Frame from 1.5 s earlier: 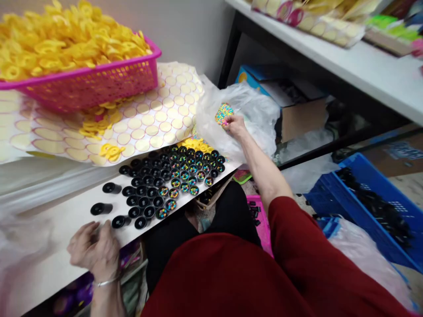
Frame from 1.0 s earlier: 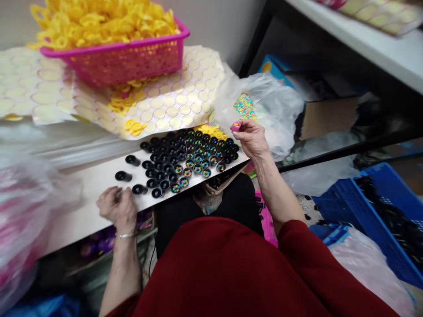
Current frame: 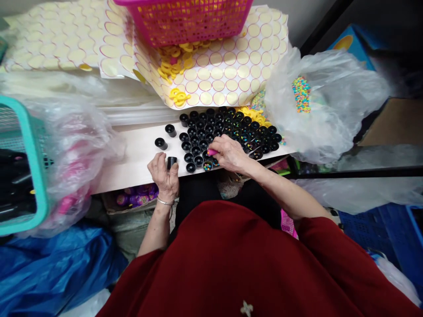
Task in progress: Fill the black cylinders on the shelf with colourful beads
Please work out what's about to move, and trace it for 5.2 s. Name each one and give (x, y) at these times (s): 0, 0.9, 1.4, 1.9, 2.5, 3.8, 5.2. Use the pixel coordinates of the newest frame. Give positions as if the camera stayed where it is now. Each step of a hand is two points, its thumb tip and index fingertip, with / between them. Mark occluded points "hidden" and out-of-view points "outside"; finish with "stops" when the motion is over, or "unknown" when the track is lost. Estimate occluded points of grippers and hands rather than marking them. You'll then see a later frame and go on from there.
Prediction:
small pink scoop: (211, 152) (267, 115) (299, 93) (294, 101) (257, 119) hidden (206, 156)
black cylinder: (172, 163) (169, 162) (172, 155) (167, 158) (190, 148) (167, 159) (172, 158)
left hand: (176, 164)/(166, 153) (175, 164)/(167, 156) (180, 158)/(172, 149) (179, 156)/(167, 147) (202, 150)/(192, 140) (180, 159)/(169, 150) (197, 167)/(188, 163)
right hand: (214, 151)/(209, 156) (210, 153)/(209, 159) (294, 91)/(292, 91) (284, 95)/(291, 102) (255, 126)/(257, 117) (294, 116)/(296, 115) (206, 155)/(203, 160)

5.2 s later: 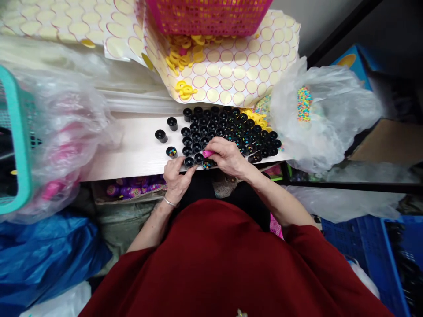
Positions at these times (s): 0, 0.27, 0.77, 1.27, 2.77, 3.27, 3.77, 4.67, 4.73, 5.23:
small pink scoop: (208, 153) (204, 152) (305, 106) (295, 112) (204, 155) (262, 129) (311, 106) (193, 146) (192, 147) (256, 108)
right hand: (208, 152)/(204, 157) (208, 153)/(203, 157) (296, 106)/(294, 107) (291, 110)/(292, 113) (203, 155)/(202, 158) (296, 105)/(301, 111) (306, 104)/(308, 106) (196, 146)/(195, 149) (194, 146)/(193, 150) (255, 107)/(249, 110)

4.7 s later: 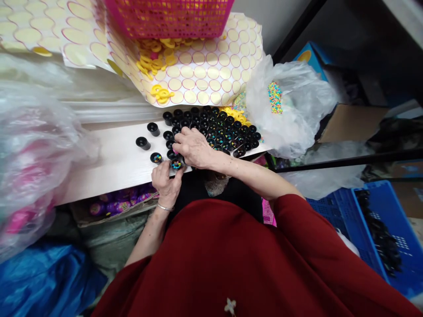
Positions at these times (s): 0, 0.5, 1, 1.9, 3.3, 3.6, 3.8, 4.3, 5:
small pink scoop: (176, 151) (232, 107) (218, 118) (193, 139) (274, 104) (283, 98) (243, 114) (194, 137) (221, 118)
right hand: (179, 150)/(178, 154) (230, 105)/(226, 109) unknown

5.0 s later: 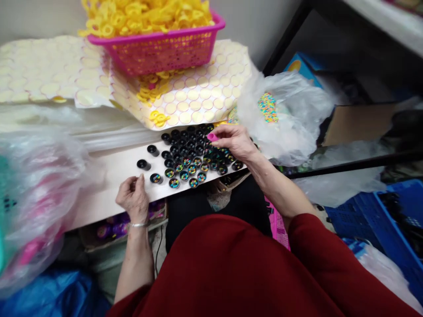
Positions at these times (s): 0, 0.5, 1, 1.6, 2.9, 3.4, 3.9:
small pink scoop: (212, 137) (245, 123) (272, 111) (204, 153) hidden (273, 114) (207, 144)
right hand: (208, 142)/(208, 137) (270, 110)/(272, 108) (265, 116)/(268, 113) (203, 154)/(201, 155) (251, 115)/(258, 116) (266, 117)/(271, 114) (206, 147)/(205, 147)

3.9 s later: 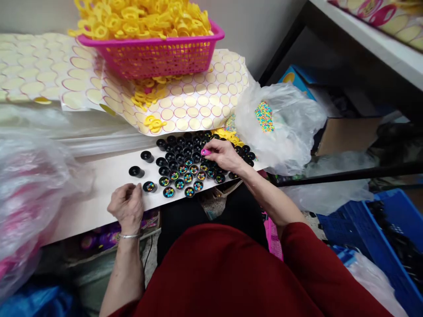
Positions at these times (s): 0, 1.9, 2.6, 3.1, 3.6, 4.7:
small pink scoop: (206, 152) (233, 136) (207, 139) (259, 121) (270, 121) (196, 157)
right hand: (204, 155)/(203, 155) (228, 142)/(232, 136) (210, 139)/(205, 142) (252, 121)/(258, 124) (262, 127)/(268, 123) (194, 158)/(193, 160)

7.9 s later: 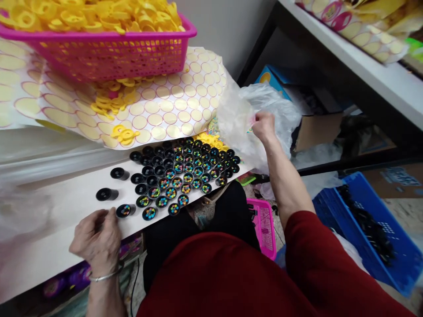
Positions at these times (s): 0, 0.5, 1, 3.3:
small pink scoop: (252, 121) (243, 122) (216, 134) (241, 123)
right hand: (244, 121)/(244, 122) (237, 122)/(241, 122) (211, 141)/(216, 134) (238, 125)/(237, 126)

